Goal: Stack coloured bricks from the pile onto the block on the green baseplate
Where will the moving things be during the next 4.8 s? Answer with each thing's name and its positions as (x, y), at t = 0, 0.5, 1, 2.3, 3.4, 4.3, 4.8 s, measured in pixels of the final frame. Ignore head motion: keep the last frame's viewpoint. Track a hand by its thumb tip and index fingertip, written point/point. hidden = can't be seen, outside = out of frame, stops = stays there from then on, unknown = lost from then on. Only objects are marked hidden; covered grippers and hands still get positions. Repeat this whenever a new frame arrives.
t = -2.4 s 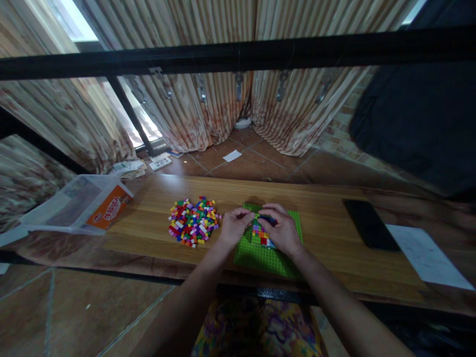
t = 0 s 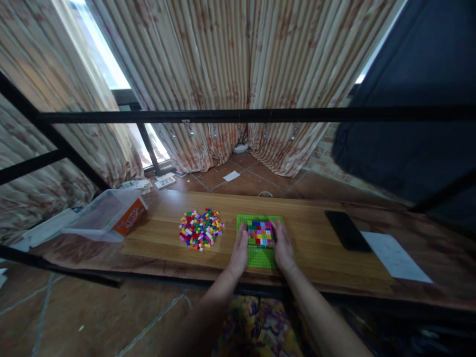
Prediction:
small purple brick: hidden hidden hidden hidden (275, 233) (256, 224) (256, 226)
left hand: (244, 230)/(246, 223) (247, 230)/(244, 223) (246, 231)/(245, 223) (195, 252)/(198, 246) (202, 231)/(203, 227) (202, 233)/(204, 231) (203, 233)/(205, 231)
right hand: (279, 228)/(271, 221) (268, 226)/(267, 220) (272, 228)/(269, 220) (224, 239)/(218, 234) (275, 232)/(273, 230) (257, 222)/(254, 225) (257, 223)/(253, 227)

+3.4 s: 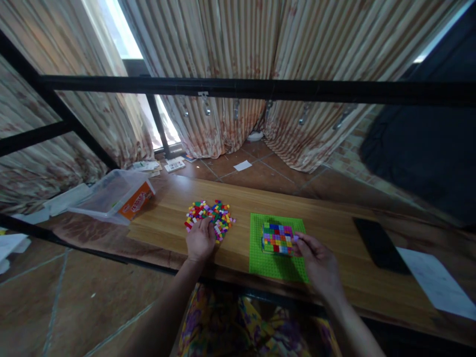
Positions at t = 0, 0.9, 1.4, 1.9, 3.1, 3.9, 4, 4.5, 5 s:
small purple brick: (296, 238) (272, 224) (272, 225) hidden hidden hidden hidden hidden hidden
right hand: (297, 239)/(293, 234) (273, 222)/(269, 225) (272, 223)/(268, 226) (271, 213)/(266, 211) (229, 217)/(227, 219) (229, 214)/(226, 214) (229, 216)/(226, 216) (282, 234)/(277, 231) (274, 225)/(270, 227)

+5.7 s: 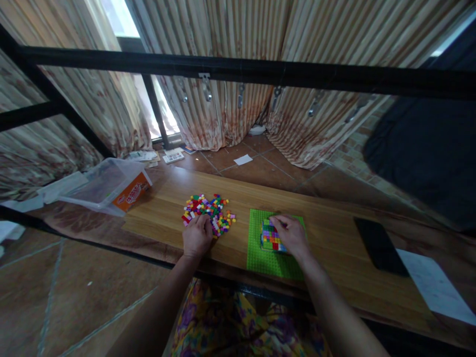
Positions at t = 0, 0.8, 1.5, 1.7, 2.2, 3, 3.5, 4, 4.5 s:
white rectangular brick: hidden hidden hidden hidden hidden (217, 224) (246, 245) (275, 247) (269, 226)
left hand: (208, 221)/(211, 221) (209, 221)/(211, 222) (200, 222)/(205, 216) (200, 222)/(204, 215) (196, 222)/(201, 214) (192, 219)/(195, 211) (197, 218)/(199, 212) stops
right hand: (272, 217)/(268, 222) (271, 219)/(268, 222) (239, 233)/(232, 230) (229, 237)/(222, 234) (227, 228)/(220, 228) (218, 229)/(214, 223) (243, 251)/(249, 242) (275, 249)/(272, 248) (270, 226)/(266, 227)

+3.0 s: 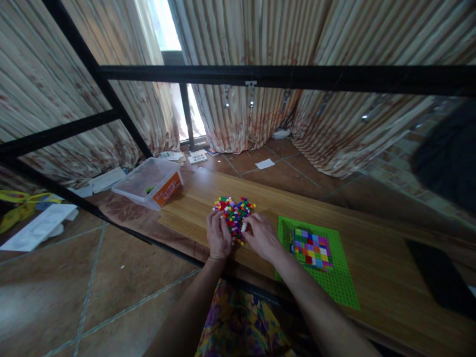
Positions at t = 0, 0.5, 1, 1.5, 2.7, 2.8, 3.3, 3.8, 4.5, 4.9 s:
white rectangular brick: (244, 227) (280, 252) (309, 258) (302, 236) stops
left hand: (222, 219)/(224, 212) (226, 219)/(227, 213) (228, 219)/(229, 214) (228, 219)/(230, 215) (295, 231)/(297, 228) (296, 231)/(297, 228) (296, 230)/(296, 229) (297, 229)/(298, 231) (287, 222)/(288, 227) (264, 235)/(262, 231)
right hand: (245, 232)/(241, 226) (277, 258)/(282, 250) (310, 261)/(305, 259) (303, 235)/(298, 236) (308, 231)/(304, 229) (308, 231)/(304, 229) (312, 232)/(305, 231) (313, 239)/(303, 235) (319, 235)/(312, 225) (303, 241)/(299, 229)

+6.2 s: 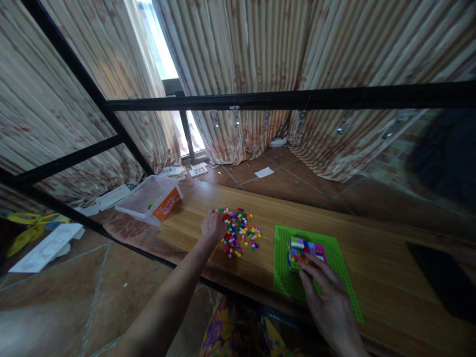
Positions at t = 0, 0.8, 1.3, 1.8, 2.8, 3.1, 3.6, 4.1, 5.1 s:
red rectangular brick: hidden (263, 248) (244, 253) (242, 248) (288, 258) (318, 239) (311, 240) stops
left hand: (223, 224)/(224, 222) (271, 260)/(265, 255) (249, 260)/(245, 260) (248, 258)/(246, 258) (295, 272)/(293, 269) (289, 244)/(291, 237) (304, 237)/(311, 235) stops
right hand: (303, 275)/(297, 265) (266, 250)/(262, 251) (257, 252)/(255, 256) (251, 256)/(249, 255) (292, 264)/(286, 261) (327, 241)/(316, 240) (318, 241)/(308, 241) (331, 233)/(320, 234) (320, 240)/(316, 241)

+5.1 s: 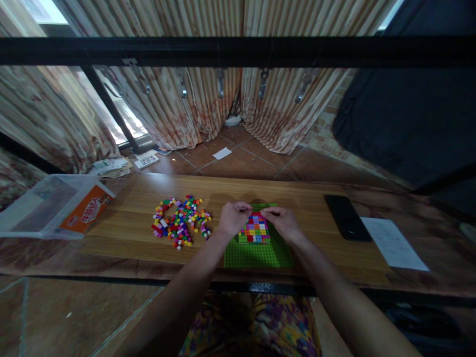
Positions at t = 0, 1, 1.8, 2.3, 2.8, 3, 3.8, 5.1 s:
small dark red brick: hidden hidden hidden hidden hidden hidden (276, 221) (263, 212)
left hand: (250, 212)/(255, 211) (127, 232)/(124, 227) (134, 228)/(133, 221) stops
right hand: (260, 211)/(259, 213) (242, 268)/(238, 264) (166, 252)/(163, 251) (187, 234)/(183, 235) (163, 239)/(164, 236) (163, 236)/(163, 233) (275, 219)/(273, 216) (262, 213)/(264, 207)

